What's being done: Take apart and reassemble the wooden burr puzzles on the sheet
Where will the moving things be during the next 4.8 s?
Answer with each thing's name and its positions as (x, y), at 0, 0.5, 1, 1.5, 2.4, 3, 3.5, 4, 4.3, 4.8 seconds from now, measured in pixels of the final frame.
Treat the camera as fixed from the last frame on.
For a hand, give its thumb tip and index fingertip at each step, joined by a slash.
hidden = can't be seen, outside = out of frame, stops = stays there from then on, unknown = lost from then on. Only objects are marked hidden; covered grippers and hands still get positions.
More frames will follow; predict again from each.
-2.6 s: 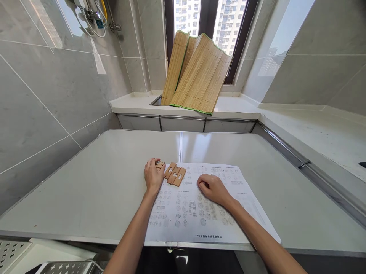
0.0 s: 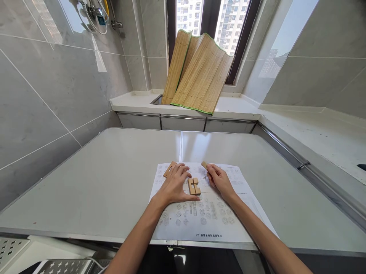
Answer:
small chunky wooden burr puzzle: (194, 186) (194, 180) (195, 177) (195, 178) (197, 177) (184, 167) (187, 169) (193, 172) stops
left hand: (199, 203)/(193, 179) (202, 191)/(196, 170) (200, 184)/(193, 164) (201, 188)/(197, 169) (204, 190)/(199, 170) (194, 172)/(184, 161) (196, 175)/(187, 161) (198, 180)/(192, 166) (198, 182)/(193, 166) (200, 183)/(195, 168)
right hand: (207, 165)/(204, 170) (209, 166)/(202, 163) (205, 171)/(199, 171) (201, 174)/(204, 177) (202, 171)/(205, 177) (196, 194)/(205, 192) (199, 177)/(199, 177) (202, 176)/(199, 172) stops

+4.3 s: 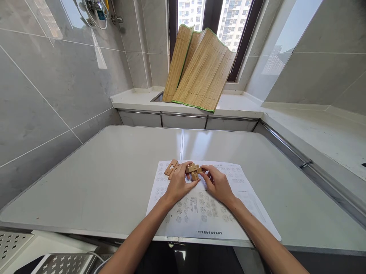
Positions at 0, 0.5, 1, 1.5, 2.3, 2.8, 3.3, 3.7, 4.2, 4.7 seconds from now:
small chunky wooden burr puzzle: (194, 171) (195, 172) (196, 173) (196, 173) (206, 164) (225, 159) (227, 161) stops
flat slotted wooden burr puzzle: (172, 168) (172, 168) (172, 168) (172, 168) (172, 168) (172, 168) (172, 168) (172, 168) (172, 168) (181, 170)
left hand: (198, 179)/(194, 164) (201, 181)/(196, 166) (202, 182)/(197, 167) (205, 185)/(199, 166) (199, 176)/(190, 158) (196, 177)/(195, 165) (195, 179)/(198, 172) (194, 179)/(198, 171) (193, 177)/(197, 171) (185, 171)/(184, 163)
right hand: (203, 173)/(200, 169) (202, 175)/(198, 171) (205, 171)/(201, 168) (204, 168)/(203, 175) (213, 161)/(211, 164) (230, 159)/(230, 159) (232, 160)/(233, 162) (232, 160)/(234, 163) (234, 160)/(236, 160) (204, 177)/(202, 177)

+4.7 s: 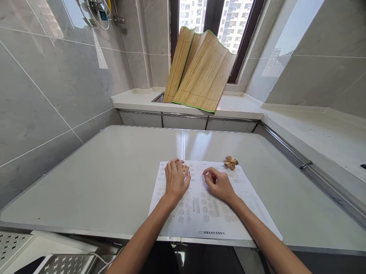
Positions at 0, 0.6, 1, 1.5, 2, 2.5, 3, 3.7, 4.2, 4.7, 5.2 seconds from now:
flat slotted wooden burr puzzle: (184, 170) (185, 170) (193, 174) (192, 174) (193, 175) (194, 175) (195, 179) (197, 175) (201, 177) (198, 172) (205, 169)
left hand: (187, 172)/(186, 163) (186, 171)/(183, 162) (196, 177)/(196, 167) (187, 171)/(183, 166) (183, 168)/(185, 169) (184, 169)/(183, 165) (188, 170)/(187, 172) (191, 170)/(189, 174) (193, 169)/(189, 177) (190, 164)/(189, 173) (199, 172)/(201, 179)
right hand: (206, 177)/(204, 177) (202, 184)/(198, 184) (203, 181)/(199, 182) (202, 177)/(200, 178) (200, 178)/(200, 175) (195, 185)/(196, 173) (193, 190)/(200, 185) (198, 181)/(207, 186) (209, 166)/(210, 174) (206, 168)/(201, 176) (208, 167)/(204, 162)

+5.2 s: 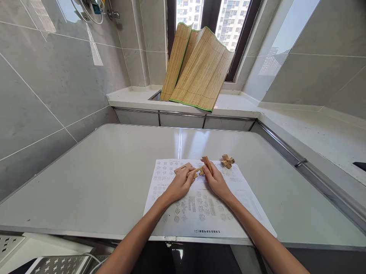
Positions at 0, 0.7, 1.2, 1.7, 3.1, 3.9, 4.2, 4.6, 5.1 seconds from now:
flat slotted wooden burr puzzle: (200, 168) (199, 168) (198, 168) (197, 171) (192, 163) (176, 156) (185, 160) stops
left hand: (195, 172)/(197, 178) (196, 171)/(197, 179) (195, 170)/(198, 175) (195, 172)/(192, 173) (191, 165)/(190, 167) (177, 157)/(176, 159) (186, 161)/(184, 162) stops
right hand: (204, 166)/(200, 161) (199, 172)/(200, 158) (197, 175)/(198, 157) (193, 183)/(191, 165) (196, 178)/(193, 164) (198, 177)/(194, 167) (194, 178)/(196, 163) (190, 182)/(189, 166) (190, 180)/(190, 168)

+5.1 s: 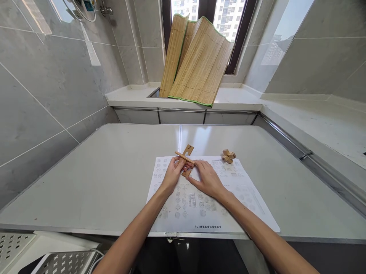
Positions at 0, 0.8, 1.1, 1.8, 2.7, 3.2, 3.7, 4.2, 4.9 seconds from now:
flat slotted wooden burr puzzle: (185, 158) (185, 156) (188, 157) (196, 162) (199, 163) (199, 162) (197, 163) (193, 168) (200, 166)
left hand: (185, 158)/(184, 160) (184, 159)/(185, 159) (186, 160)/(185, 161) (194, 166)/(192, 166) (195, 168)/(196, 167) (195, 168)/(195, 167) (191, 165)/(190, 165) (187, 163)/(187, 166) (184, 160)/(186, 165)
right hand: (189, 177)/(189, 165) (202, 161)/(196, 158) (196, 169)/(195, 156) (193, 174)/(194, 159) (195, 172)/(196, 156) (197, 168)/(198, 155) (201, 161)/(198, 160) (199, 165)/(197, 164) (207, 164)/(205, 162)

